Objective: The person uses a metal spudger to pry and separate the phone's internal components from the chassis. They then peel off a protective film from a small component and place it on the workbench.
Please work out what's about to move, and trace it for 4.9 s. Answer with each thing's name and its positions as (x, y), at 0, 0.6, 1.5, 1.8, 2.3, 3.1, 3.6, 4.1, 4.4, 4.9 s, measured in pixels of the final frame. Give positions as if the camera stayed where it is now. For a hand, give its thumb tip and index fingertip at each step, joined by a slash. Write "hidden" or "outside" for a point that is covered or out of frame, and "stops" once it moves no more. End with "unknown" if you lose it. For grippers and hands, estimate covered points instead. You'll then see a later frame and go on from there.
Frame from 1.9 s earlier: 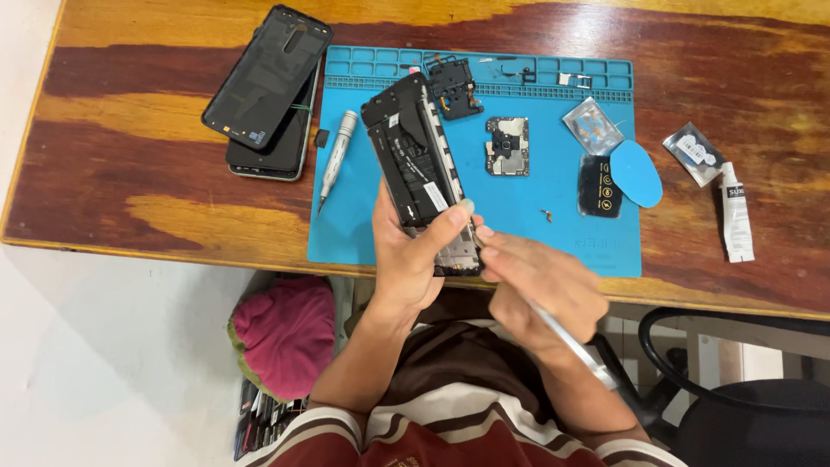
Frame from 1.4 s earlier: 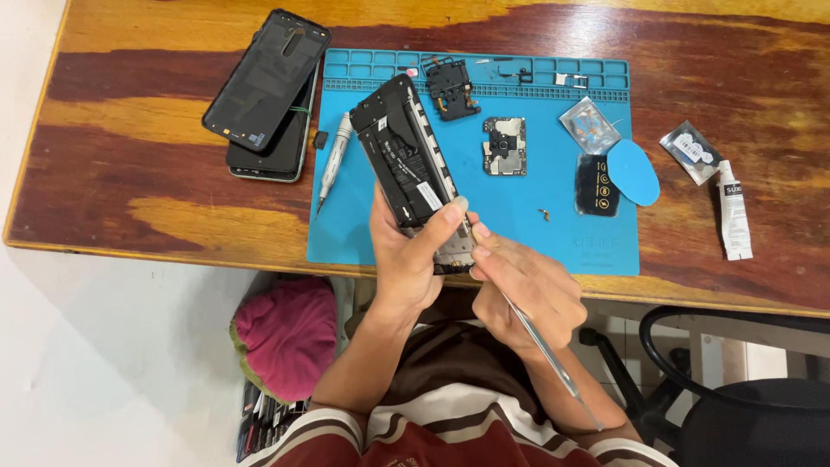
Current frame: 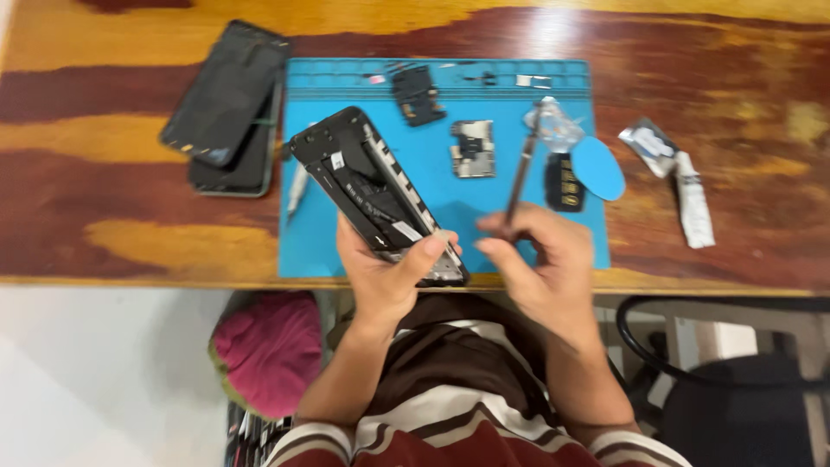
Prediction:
black phone chassis: (376, 197) (416, 183) (400, 196) (401, 193) (412, 187) (395, 178) (376, 198) (365, 195) (357, 207) (358, 178)
metal spudger: (521, 175) (493, 179) (545, 184) (541, 170) (531, 160) (492, 187) (545, 247) (526, 257) (524, 238) (498, 221)
left hand: (439, 234)/(398, 199) (458, 227)/(410, 183) (436, 235)/(413, 176) (435, 232)/(414, 171) (443, 225)/(425, 163) (434, 222)/(409, 161) (419, 232)/(391, 176) (407, 227)/(380, 183) (412, 223)/(386, 195) (405, 201)/(361, 165)
right hand: (482, 238)/(489, 228) (493, 219)/(499, 208) (485, 231)/(480, 224) (478, 222)/(471, 217) (463, 218)/(466, 218) (456, 242)/(460, 248) (504, 247)/(499, 229) (499, 302)/(521, 199) (527, 238)/(528, 222) (450, 217)/(434, 186)

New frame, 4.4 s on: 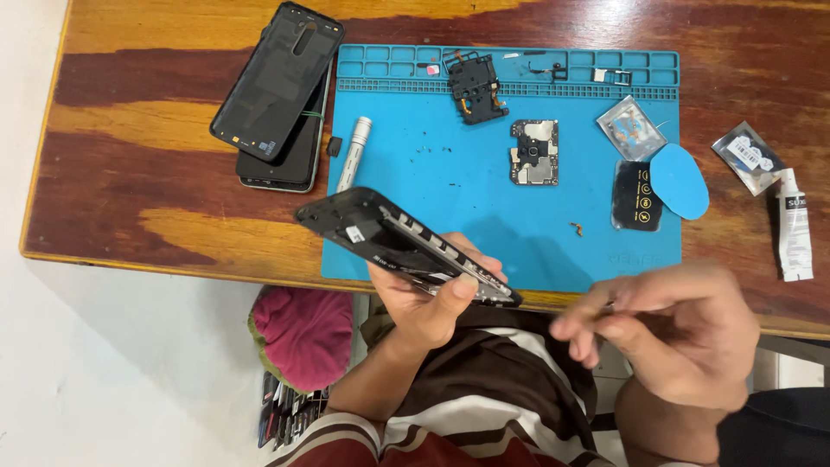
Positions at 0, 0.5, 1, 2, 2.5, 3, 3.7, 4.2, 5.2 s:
black phone chassis: (406, 249) (409, 215) (404, 211) (406, 195) (399, 209) (404, 207) (407, 203) (408, 202) (415, 194)
metal spudger: (607, 309) (575, 286) (544, 263) hidden hidden (532, 260) (536, 259) stops
left hand: (469, 274)/(440, 235) (463, 248)/(412, 196) (466, 239)/(403, 190) (463, 220)/(404, 176) (456, 231)/(388, 183) (461, 231)/(400, 184) (459, 226)/(403, 180) (463, 226)/(406, 177) (473, 223)/(418, 172)
right hand: (611, 310)/(614, 290) (515, 273)/(501, 238) (544, 278)/(505, 230) (518, 246)/(498, 220) (529, 263)/(498, 231) (529, 259)/(501, 226) (536, 263)/(501, 224) (531, 258)/(506, 224) (535, 252)/(511, 218)

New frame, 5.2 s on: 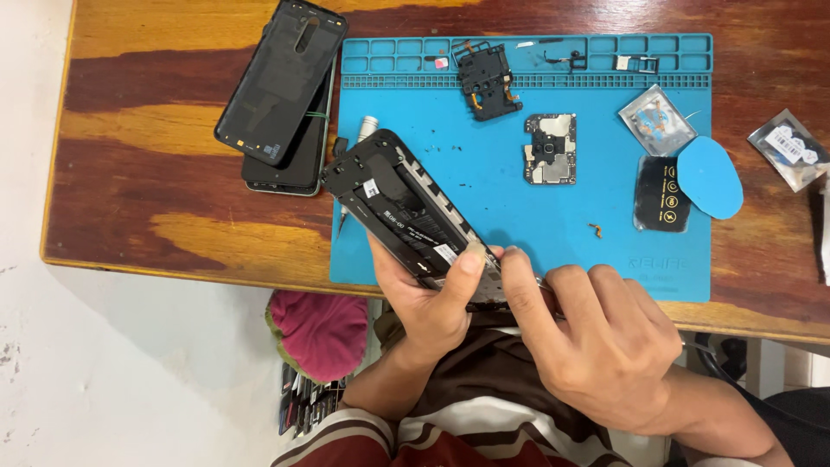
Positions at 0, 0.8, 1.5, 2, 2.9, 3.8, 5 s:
black phone chassis: (415, 218) (422, 215) (419, 218) (425, 228) (404, 223) (408, 215) (398, 245)
metal spudger: (546, 285) (606, 311) (667, 337) (509, 304) (506, 242) hidden hidden
left hand: (476, 250)/(418, 193) (491, 250)/(428, 204) (482, 249)/(421, 199) (469, 265)/(427, 193) (478, 245)/(402, 196) (471, 241)/(397, 192) (439, 282)/(389, 213)
right hand: (543, 282)/(517, 246) (554, 279)/(531, 238) (552, 276)/(527, 245) (520, 289)/(522, 279) (519, 257)/(523, 236) (514, 250)/(518, 231) (492, 302)/(482, 277)

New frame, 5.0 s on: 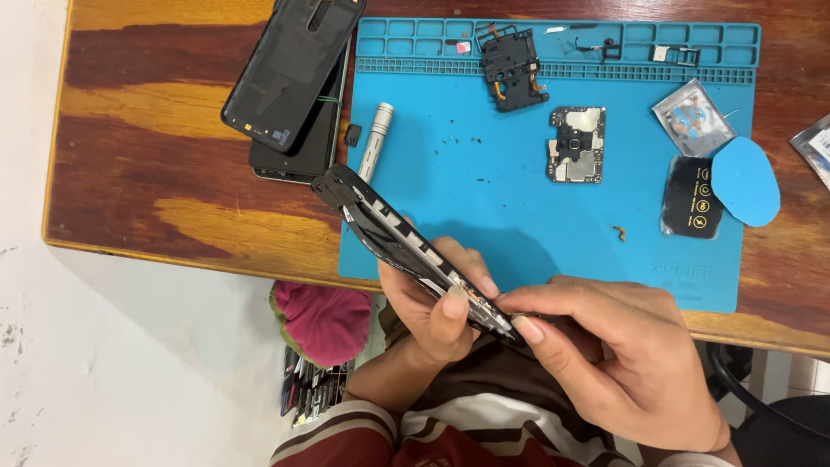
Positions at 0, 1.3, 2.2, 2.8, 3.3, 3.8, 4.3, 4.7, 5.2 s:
black phone chassis: (418, 254) (410, 246) (405, 295) (450, 405) (483, 395) (477, 362) (490, 322) (464, 290) (453, 294)
metal spudger: hidden hidden (785, 149) hidden hidden hidden hidden outside outside
small silver packet with orange parts: hidden hidden (669, 151) (598, 310) (607, 324) (648, 215) (645, 179) stops
left hand: (460, 297)/(408, 219) (463, 278)/(401, 224) (465, 337)/(398, 270) outside/(478, 358) outside/(511, 353) (529, 434)/(498, 324) (528, 378)/(512, 287) (522, 328)/(463, 257) (535, 338)/(446, 265)
right hand: (519, 325)/(510, 297) (590, 252)/(579, 232) (690, 187)/(723, 169) (649, 438)/(632, 426) outside (694, 321)/(684, 313) (732, 258)/(765, 213) outside (646, 391)/(659, 363)

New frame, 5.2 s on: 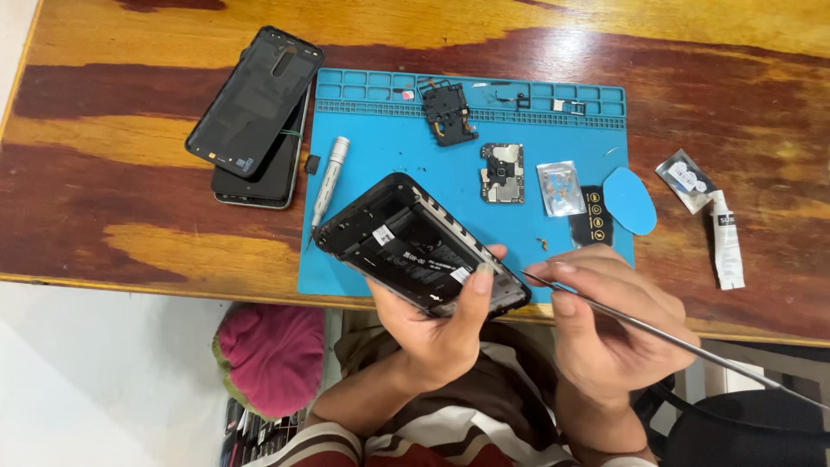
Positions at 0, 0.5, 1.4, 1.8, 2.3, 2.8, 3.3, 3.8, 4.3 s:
black phone chassis: (418, 246) (416, 250) (399, 265) (395, 276) (405, 292) (432, 306) (432, 310) (425, 279) (427, 281)
metal spudger: (668, 337) (633, 339) (537, 356) (534, 359) (571, 342) (624, 326) (632, 333) (591, 341) (569, 334)
left hand: (482, 275)/(412, 224) (490, 272)/(437, 229) (479, 269)/(466, 243) (474, 273)/(464, 247) (480, 260)/(474, 240) (492, 275)/(445, 266) (482, 273)/(449, 262) (480, 267)/(447, 247) (474, 252)/(440, 239)
right hand: (556, 283)/(563, 265) (526, 276)/(530, 257) (487, 269)/(492, 260) (482, 268)/(487, 255) (504, 264)/(504, 248) (504, 269)/(512, 242) (505, 264)/(512, 240) (499, 252)/(507, 235) (493, 238)/(499, 229)

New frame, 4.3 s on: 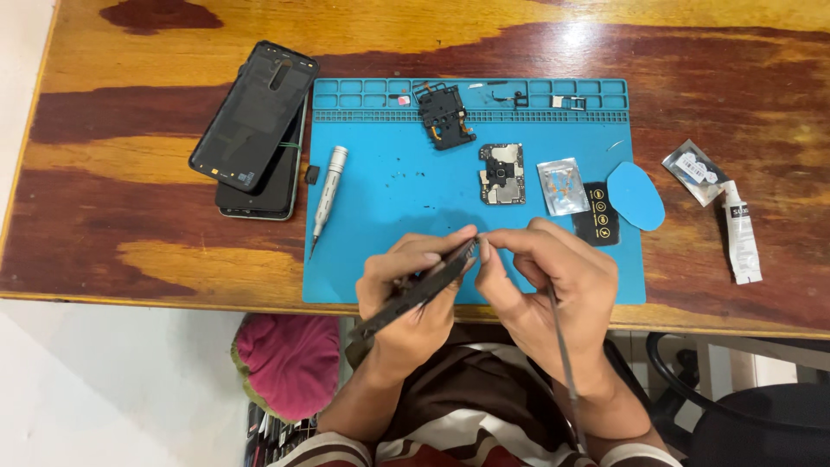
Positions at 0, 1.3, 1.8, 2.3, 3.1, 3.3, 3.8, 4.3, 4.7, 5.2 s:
black phone chassis: (418, 293) (417, 320) (402, 326) (375, 340) (368, 336) (366, 333) (361, 301) (366, 326) (362, 293) (382, 290)
metal spudger: (563, 344) (605, 321) (645, 286) (616, 265) (650, 305) (656, 327) (671, 359) (565, 249) (548, 237) (668, 326)
small silver packet with orange parts: (563, 187) (563, 187) (563, 187) (563, 187) (563, 187) (563, 187) (563, 187) (563, 187) (543, 197) (534, 221)
thin strip of protective film: hidden hidden (482, 255) (464, 273) (498, 284) (498, 279) (554, 247) hidden hidden hidden
left hand: (465, 262)/(429, 251) (469, 276)/(427, 277) (458, 288)/(411, 283) (443, 297)/(385, 297) (411, 324)/(373, 302) (411, 323)/(374, 300) (391, 316)/(371, 283) (397, 338)/(374, 301) (404, 302)/(367, 272) (425, 299)/(389, 280)
right hand: (483, 247)/(488, 239) (488, 258)/(494, 254) (502, 247)/(504, 250) (491, 259)/(484, 265) (520, 275)/(514, 272) (511, 277)/(509, 266) (543, 253)/(555, 243) (563, 182)/(577, 172) (550, 184)/(557, 175) (609, 317)/(561, 280)

